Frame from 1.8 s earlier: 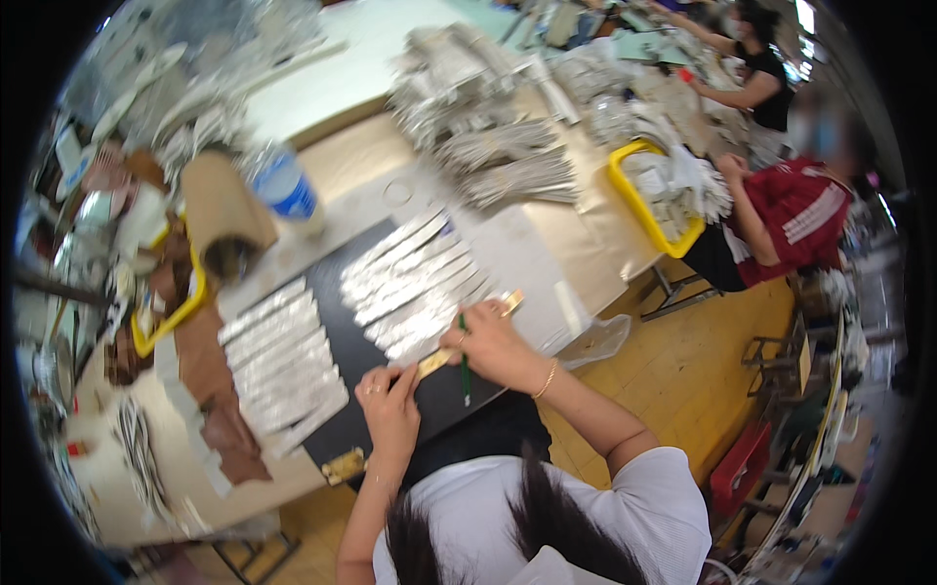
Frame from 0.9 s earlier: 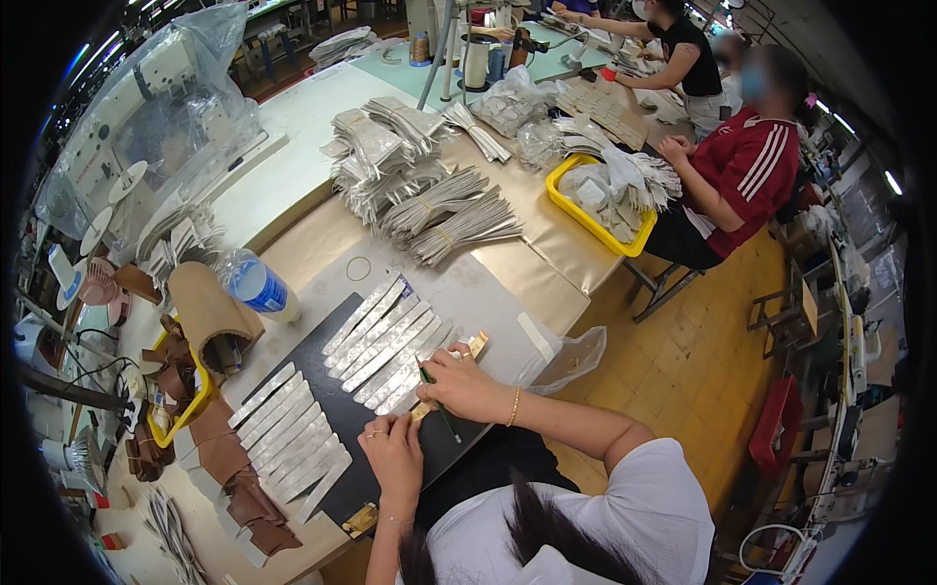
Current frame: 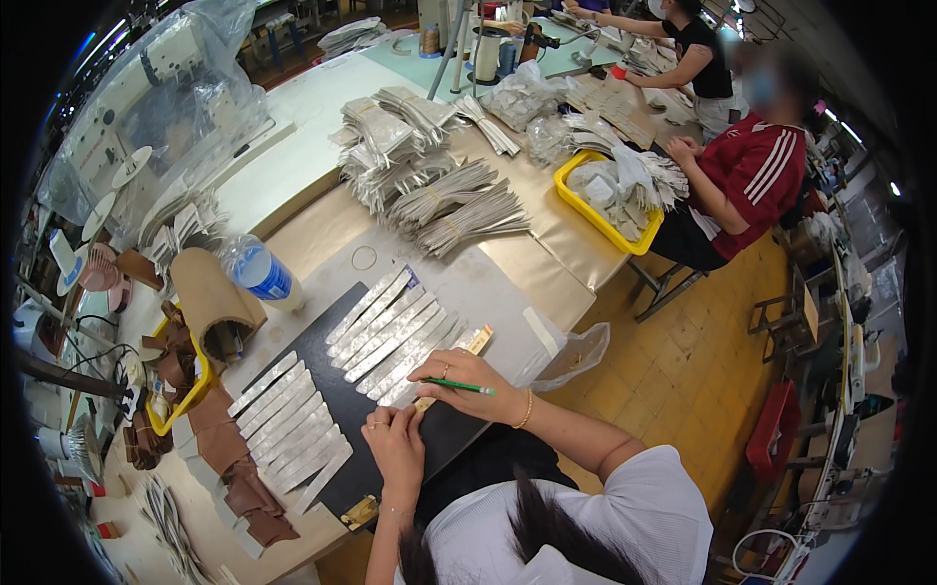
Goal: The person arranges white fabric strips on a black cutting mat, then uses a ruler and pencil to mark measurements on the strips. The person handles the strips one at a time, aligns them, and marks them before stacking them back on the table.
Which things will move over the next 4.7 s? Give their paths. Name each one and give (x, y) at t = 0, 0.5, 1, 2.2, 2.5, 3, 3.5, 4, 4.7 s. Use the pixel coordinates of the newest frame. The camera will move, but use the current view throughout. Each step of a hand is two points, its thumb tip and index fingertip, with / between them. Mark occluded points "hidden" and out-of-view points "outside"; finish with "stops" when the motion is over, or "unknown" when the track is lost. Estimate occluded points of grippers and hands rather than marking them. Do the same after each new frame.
green pencil: (454, 385) (464, 363) (452, 381) (493, 347) (482, 355) (454, 379) (451, 373) (476, 365) (483, 365)
yellow ruler template: (447, 379) (445, 378) (446, 380) (432, 373) (432, 374) (433, 372) (433, 372) (437, 376) (427, 362)
left hand: (418, 415)/(412, 410) (421, 414)/(416, 408) (424, 412)/(420, 407) (409, 406)/(401, 399) (408, 406)/(402, 399) (411, 405)/(405, 400) (410, 404)/(405, 399) (413, 410)/(406, 402) (403, 394)/(397, 388)
right hand: (419, 394)/(418, 379) (427, 388)/(434, 387) (424, 400)/(431, 397) (448, 366)/(451, 371) (437, 376)/(441, 375) (420, 390)/(427, 387) (420, 387)/(426, 384) (429, 368)/(430, 367) (436, 368)/(437, 366)

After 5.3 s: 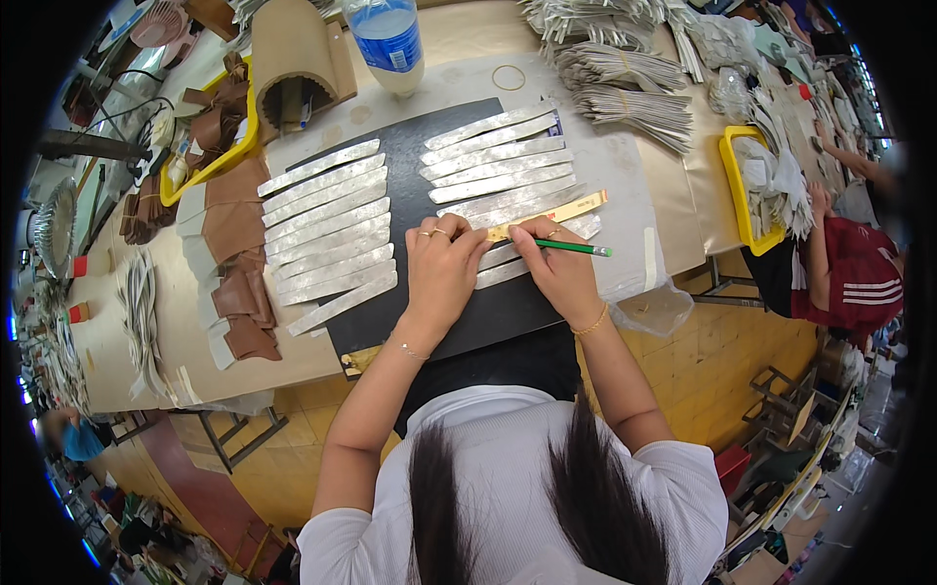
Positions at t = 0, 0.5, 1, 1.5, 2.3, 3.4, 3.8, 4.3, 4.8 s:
green pencil: (561, 246) (547, 245) (606, 234) (599, 238) (545, 221) (588, 223) (592, 213) (740, 148) (636, 117)
yellow ruler template: (531, 222) (532, 222) (528, 211) (524, 209) (524, 209) (516, 195) stops
left hand: (487, 245)/(484, 236) (487, 244)/(485, 236) (480, 233)/(475, 223) (478, 230)/(475, 220) (482, 227)/(477, 222) (468, 213)/(466, 205) (461, 215)/(456, 205) (459, 212)/(456, 205) (469, 215)/(466, 208)
right hand: (515, 233)/(517, 236) (507, 235)/(514, 236) (556, 208)/(548, 210) (554, 212)/(545, 215) (503, 215)/(508, 217) (540, 201)/(536, 209) (547, 196)/(539, 212) (745, 130)/(724, 139) (549, 192)/(543, 176)

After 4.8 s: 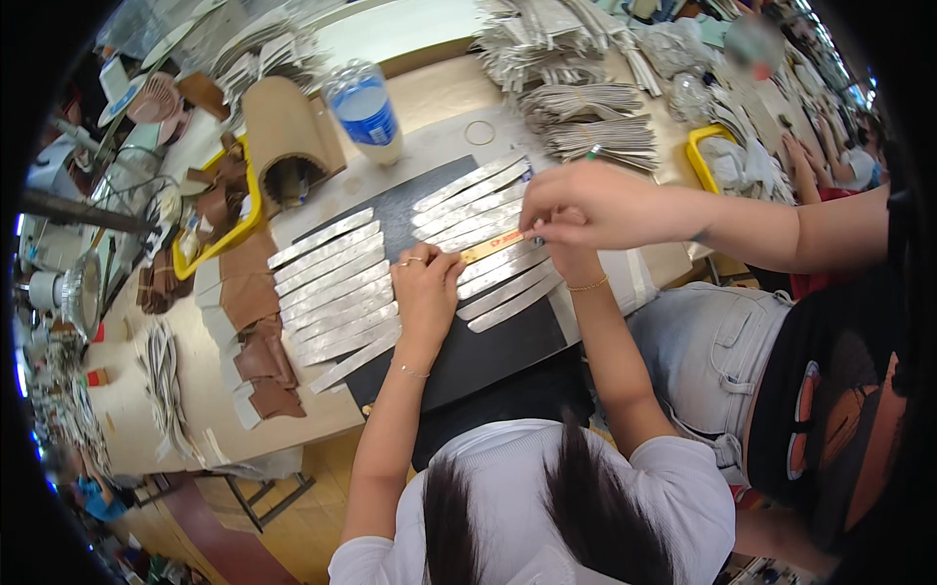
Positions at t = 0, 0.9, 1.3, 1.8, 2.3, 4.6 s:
green pencil: (590, 155) (663, 204) (661, 209) (666, 210) (665, 211) (507, 250)
right hand: (525, 237)/(517, 223) (665, 182)/(647, 196) (674, 194)/(655, 204) (670, 192)/(653, 204) (670, 192)/(652, 205) (472, 254)/(481, 256)

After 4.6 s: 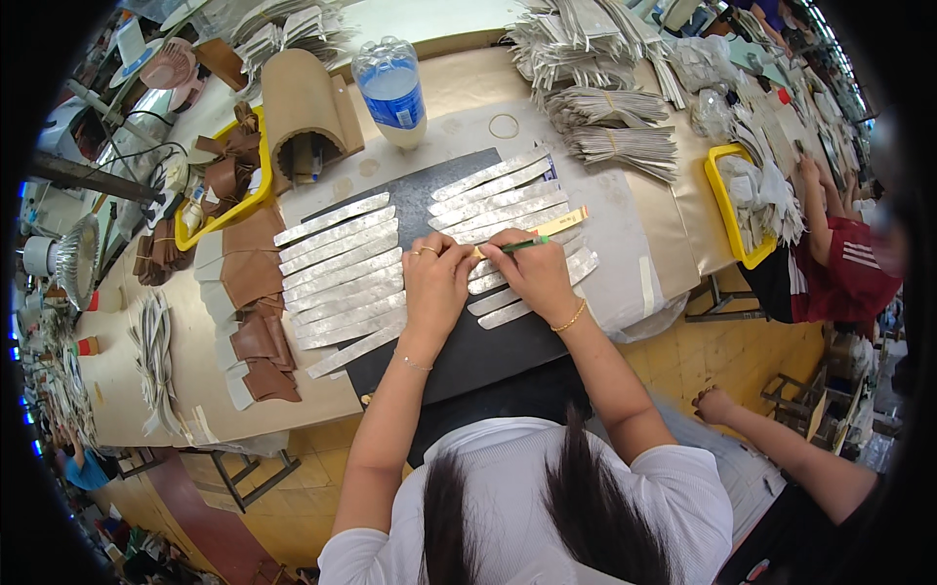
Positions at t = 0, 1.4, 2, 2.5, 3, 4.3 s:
green pencil: (518, 246) (528, 227) (514, 229) (589, 206) (581, 212) (525, 203)
yellow ruler template: (517, 240) (507, 228) (507, 227) (508, 212) stops
left hand: (475, 259)/(472, 251) (467, 247)/(463, 241) (469, 243)/(466, 238) (465, 228)/(461, 221) stops
right hand: (484, 247)/(492, 250) (490, 228)/(497, 235) (478, 230)/(489, 234) (542, 197)/(538, 208) (536, 205)/(531, 216) (484, 208)/(491, 215)

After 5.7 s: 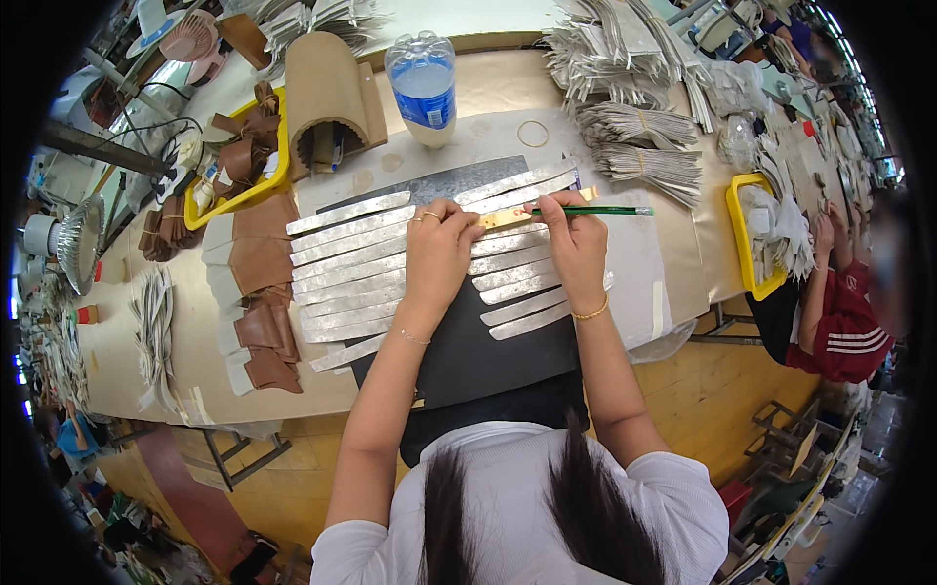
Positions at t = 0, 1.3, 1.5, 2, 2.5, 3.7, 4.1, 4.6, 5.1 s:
green pencil: (589, 211) (539, 203) (533, 202) (524, 209) (579, 199) (528, 189) (521, 196) (577, 167) (570, 171)
yellow ruler template: (524, 212) (521, 212) (521, 211) (521, 210) (516, 198) (521, 197) (521, 199) (516, 189) (520, 181)
left hand: (479, 230)/(476, 221) (480, 228)/(475, 221) (480, 228)/(475, 222) (479, 228)/(475, 224) (476, 213)/(470, 206) (481, 215)/(476, 211) (481, 215)/(476, 210) (481, 211)/(477, 204) (483, 200)/(479, 194)
right hand: (541, 198)/(535, 204) (497, 209)/(505, 215) (491, 211)/(501, 214) (489, 217)/(498, 218) (533, 190)/(531, 199) (490, 196)/(501, 202) (487, 198)/(499, 204) (529, 160)/(526, 174) (523, 168)/(522, 182)

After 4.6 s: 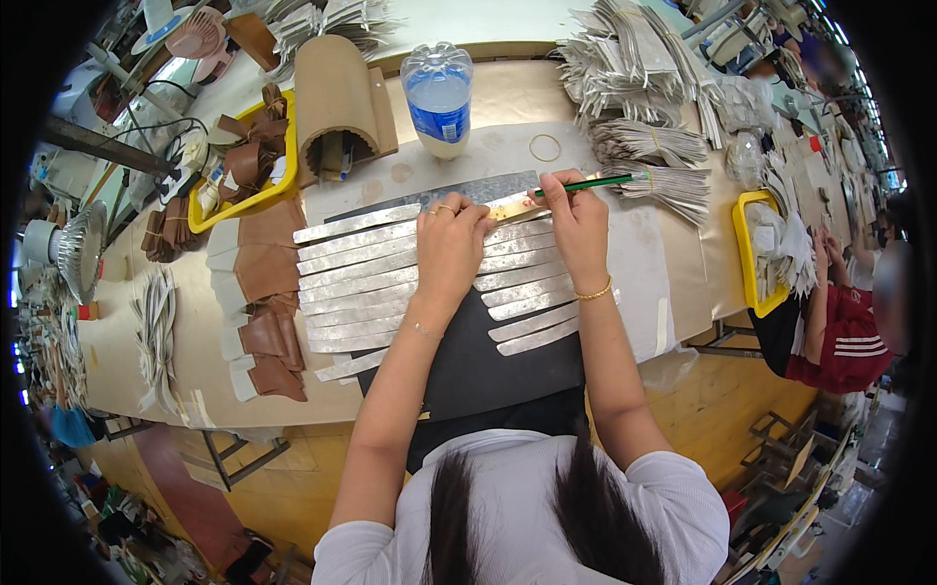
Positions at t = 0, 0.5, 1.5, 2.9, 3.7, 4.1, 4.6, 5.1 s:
green pencil: (589, 184) (582, 188) (544, 186) (574, 340) (539, 399) (512, 391) (503, 391) (497, 391)
yellow ruler template: (527, 203) (530, 196) (532, 195) (388, 367) (466, 411) (370, 358) stops
left hand: (491, 224)/(487, 217) (493, 213)/(489, 207) (495, 212)/(490, 207) (400, 329)/(354, 283) (440, 422)/(440, 403) (394, 363)/(387, 344) stops
right hand: (541, 176)/(537, 189) (535, 183)/(533, 197) (511, 188)/(519, 194) (532, 299)/(543, 278) (494, 409)/(486, 393) (471, 401)/(465, 377) (466, 398)/(462, 377) (460, 397)/(456, 378)

